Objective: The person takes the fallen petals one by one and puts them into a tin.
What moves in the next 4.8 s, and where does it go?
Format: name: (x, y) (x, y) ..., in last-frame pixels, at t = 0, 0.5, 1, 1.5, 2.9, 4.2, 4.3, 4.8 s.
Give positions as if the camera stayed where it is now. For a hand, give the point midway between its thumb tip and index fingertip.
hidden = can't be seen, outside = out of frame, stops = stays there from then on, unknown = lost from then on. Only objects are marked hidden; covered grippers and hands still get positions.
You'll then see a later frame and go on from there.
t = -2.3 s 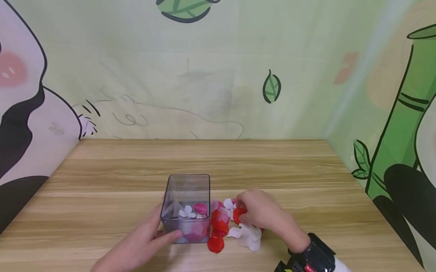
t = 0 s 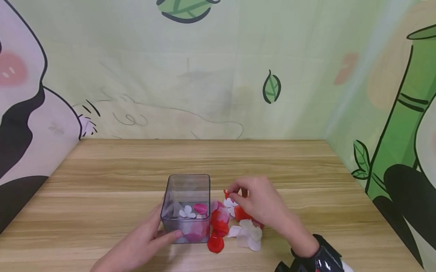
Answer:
red petal: (227, 194) (208, 199) (201, 204) (202, 229) stops
white petal: hidden hidden hidden hidden (252, 228) (246, 205) (246, 205) (239, 200)
left hand: (182, 205) (182, 205) (181, 205) (182, 205) (183, 206) (178, 197) stops
right hand: (226, 192) (209, 196) (202, 199) (220, 193) (248, 215) (241, 196) (241, 195) (235, 193)

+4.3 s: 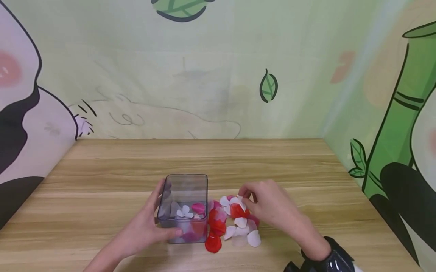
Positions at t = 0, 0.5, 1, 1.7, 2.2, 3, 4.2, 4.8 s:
white petal: (243, 204) (236, 199) (219, 195) (195, 212) (197, 218) stops
white petal: (240, 222) (240, 222) (240, 222) (240, 222) (240, 222) (240, 222) (227, 194) (201, 198)
right hand: (237, 195) (231, 192) (216, 189) (199, 193) (220, 194) (236, 219) (227, 191) (207, 196)

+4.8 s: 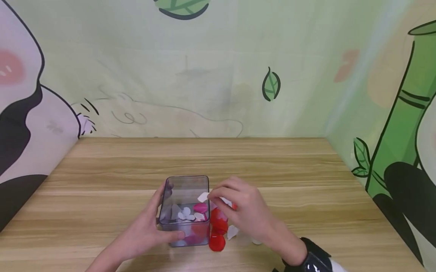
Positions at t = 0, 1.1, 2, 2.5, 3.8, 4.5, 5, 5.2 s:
white petal: (203, 197) (200, 216) stops
white petal: (257, 241) (257, 241) (256, 234) (248, 220) (202, 203) (200, 229) stops
right hand: (209, 195) (237, 210) (253, 224) (244, 213) (202, 198) (214, 189) (232, 207) (238, 219)

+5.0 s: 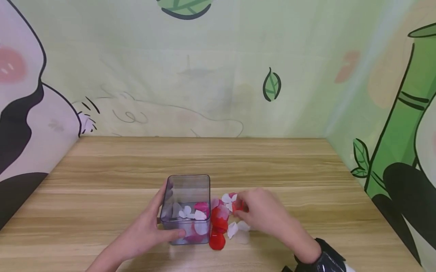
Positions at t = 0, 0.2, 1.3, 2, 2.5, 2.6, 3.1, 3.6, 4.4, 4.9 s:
thin translucent white petal: (243, 236) (243, 233) (236, 217) (224, 192) (204, 197) (201, 200) (200, 229) hidden hidden hidden
thin translucent white petal: hidden hidden hidden (253, 224) (253, 224) (253, 224) (253, 224) (251, 224) (251, 215) (235, 198)
right hand: (233, 207) (238, 218) (235, 208) (225, 187) (208, 191) (207, 191) (224, 188) (243, 218) (246, 208) (234, 192)

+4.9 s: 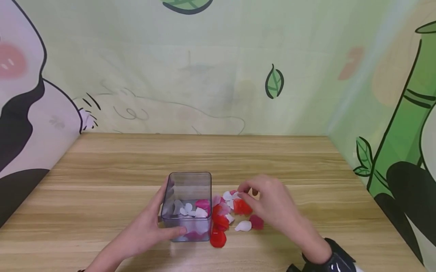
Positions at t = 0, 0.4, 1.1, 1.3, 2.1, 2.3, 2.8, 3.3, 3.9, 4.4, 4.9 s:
thin translucent white petal: (236, 196) (222, 190) (203, 209) (201, 225) hidden hidden hidden hidden hidden hidden hidden
white petal: (243, 226) (243, 226) (243, 226) (243, 226) (243, 226) (243, 226) (242, 228) (240, 215) (225, 192) (208, 196) (203, 213)
right hand: (235, 190) (223, 187) (201, 199) (205, 194) (234, 205) (237, 214) (241, 221) (238, 209) (226, 188) (212, 191) (212, 189)

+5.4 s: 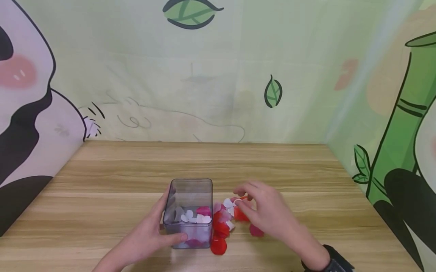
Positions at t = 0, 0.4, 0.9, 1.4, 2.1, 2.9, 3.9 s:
magenta petal: (257, 230) (257, 230) (255, 231) (254, 230) (239, 214) (213, 201) (192, 229)
right hand: (230, 195) (245, 218) (251, 223) (249, 222) (236, 209) (214, 199) (220, 190)

